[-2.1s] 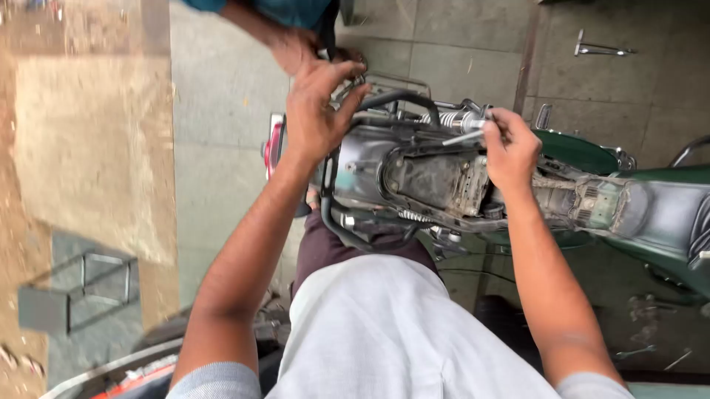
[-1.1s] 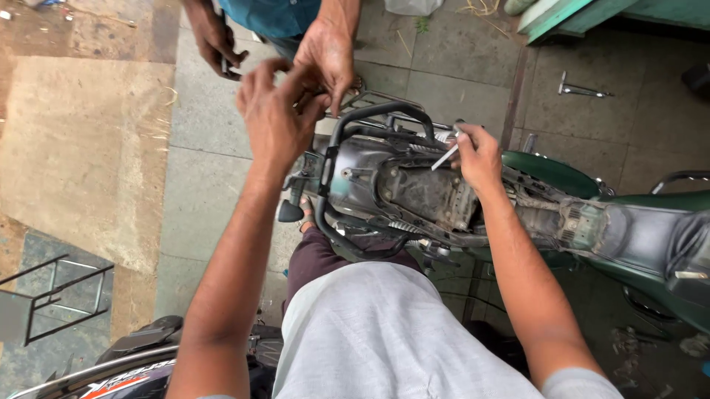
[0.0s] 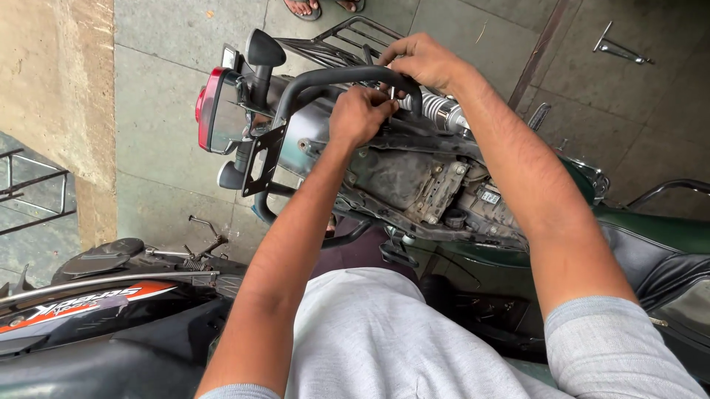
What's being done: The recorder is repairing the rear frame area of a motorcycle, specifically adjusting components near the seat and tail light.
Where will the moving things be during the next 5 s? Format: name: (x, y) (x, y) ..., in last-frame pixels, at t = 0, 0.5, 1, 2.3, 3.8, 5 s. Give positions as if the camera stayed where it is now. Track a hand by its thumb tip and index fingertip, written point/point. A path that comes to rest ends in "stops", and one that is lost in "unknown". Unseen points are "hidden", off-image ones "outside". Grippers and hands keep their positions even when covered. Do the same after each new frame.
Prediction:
right hand: (389, 68)/(379, 67) (392, 64)/(382, 64) (379, 60)/(396, 71) (380, 70)/(398, 73) (392, 67)/(398, 76) (392, 58)/(393, 61)

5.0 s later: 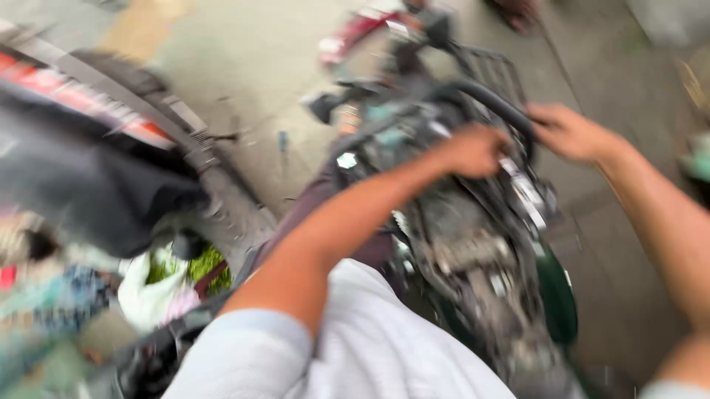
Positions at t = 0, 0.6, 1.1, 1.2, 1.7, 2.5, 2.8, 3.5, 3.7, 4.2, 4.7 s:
silver L-shaped hex key: hidden hidden (697, 160) (645, 176) (581, 138) hidden hidden (573, 145) (576, 149) (569, 146) (578, 141)
left hand: (497, 166)/(508, 156) (502, 159)/(500, 152) (521, 163)/(532, 143) (496, 180)/(509, 164) (473, 211)/(484, 200) (492, 202)/(510, 178) (513, 123)/(509, 68) (489, 128)/(492, 86) (491, 128)/(493, 87) (485, 129)/(487, 85) (483, 116)/(484, 79)
right hand: (529, 130)/(526, 131) (525, 118)/(520, 126) outside (687, 161)/(665, 166) (591, 136)/(595, 138) (589, 145)/(601, 137) (580, 147)/(595, 153) (585, 134)/(591, 137) (590, 136)/(593, 138) (580, 138)/(586, 143) (587, 124)/(596, 133)

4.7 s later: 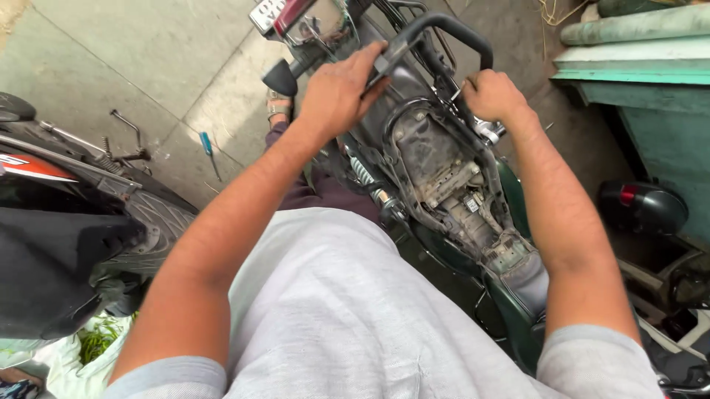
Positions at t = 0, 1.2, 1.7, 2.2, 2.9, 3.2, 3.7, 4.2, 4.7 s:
silver L-shaped hex key: (457, 94) hidden (466, 97) (467, 90) hidden hidden hidden hidden (482, 101)
left hand: (385, 78)/(379, 39) (384, 95)/(375, 37) unknown
right hand: (461, 78)/(468, 85) (463, 98)/(465, 97) (476, 107)/(465, 96) (469, 91)/(472, 90) (476, 95)/(472, 88) (469, 102)/(467, 96) (453, 101)/(455, 89) (467, 106)/(467, 97) (494, 108)/(480, 96)

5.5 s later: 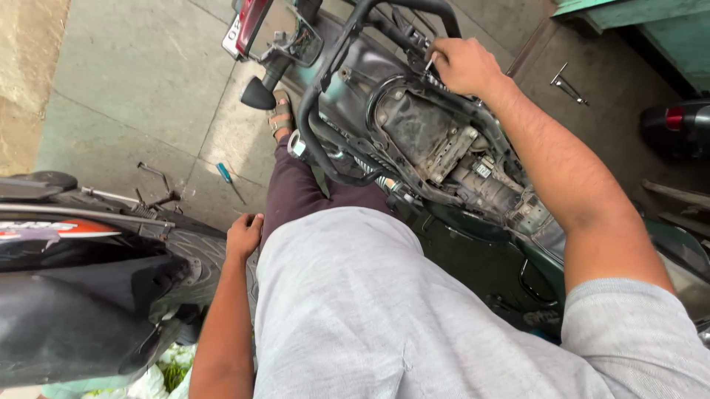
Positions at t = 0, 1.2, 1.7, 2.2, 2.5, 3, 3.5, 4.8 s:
silver L-shaped hex key: (430, 62) hidden (407, 80) (403, 81) (405, 70) (407, 79) (407, 77) hidden
left hand: (260, 214)/(255, 217) (246, 182)/(245, 183) (253, 174)/(253, 175) (231, 183)/(229, 183) (242, 182)/(239, 179) (240, 177)/(239, 177) (220, 174)/(218, 174) (350, 261)/(351, 257)
right hand: (437, 56)/(432, 53) (424, 71)/(428, 70) (418, 88)/(411, 78) (410, 75)/(414, 70) (409, 62)/(410, 58) (417, 79)/(409, 74) (412, 75)/(428, 81) (412, 82)/(421, 81)

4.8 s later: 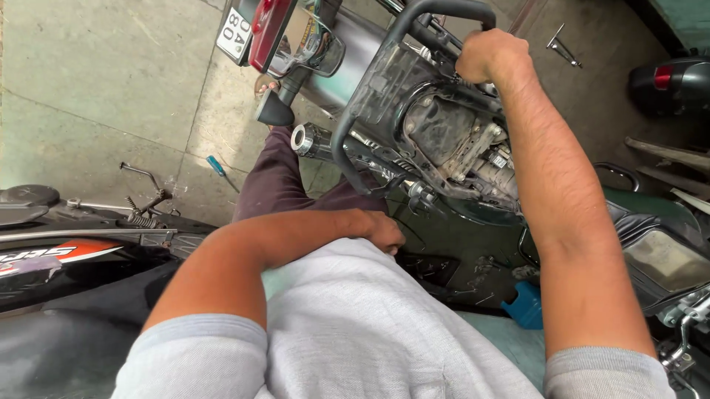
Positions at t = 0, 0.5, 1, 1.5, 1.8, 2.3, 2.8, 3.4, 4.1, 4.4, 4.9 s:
left hand: (392, 257)/(391, 251) (372, 238)/(364, 234) (368, 249)/(371, 245) (373, 233)/(369, 216) (383, 227)/(381, 216) (292, 174)/(283, 168) (263, 187)/(258, 186) (251, 180)/(249, 175) (271, 189)/(266, 187) (270, 192)/(267, 191) (264, 194)/(262, 191)
right hand: (465, 66)/(472, 63) (466, 49)/(477, 58) (466, 52)/(471, 55) (462, 49)/(470, 55) (460, 47)/(468, 53) (460, 53)/(476, 52) (474, 70)/(478, 56) (460, 60)/(468, 65) (453, 52)/(465, 56) (474, 57)/(485, 70) (478, 49)/(487, 54)

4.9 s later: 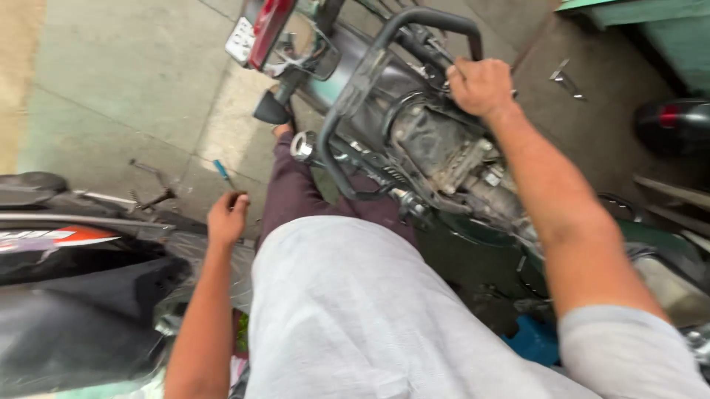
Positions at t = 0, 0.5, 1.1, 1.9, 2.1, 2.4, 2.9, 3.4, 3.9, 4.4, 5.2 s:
left hand: (242, 194)/(241, 191) (245, 200)/(241, 199) (218, 207)/(222, 203) (237, 199)/(237, 197) (226, 203)/(227, 203) (234, 204)/(238, 202) (207, 209)/(213, 207) (240, 201)/(244, 196) (227, 200)/(226, 195) (229, 190)/(231, 189) (232, 188)/(234, 187)
right hand: (448, 62)/(458, 68) (440, 62)/(455, 66) (436, 65)/(446, 74) (444, 73)/(447, 75) (443, 68)/(442, 67) (446, 74)/(450, 71) (437, 76)/(447, 80) (445, 76)/(445, 75) (448, 73)/(457, 76) (455, 82)/(461, 71) (456, 86)/(456, 74)

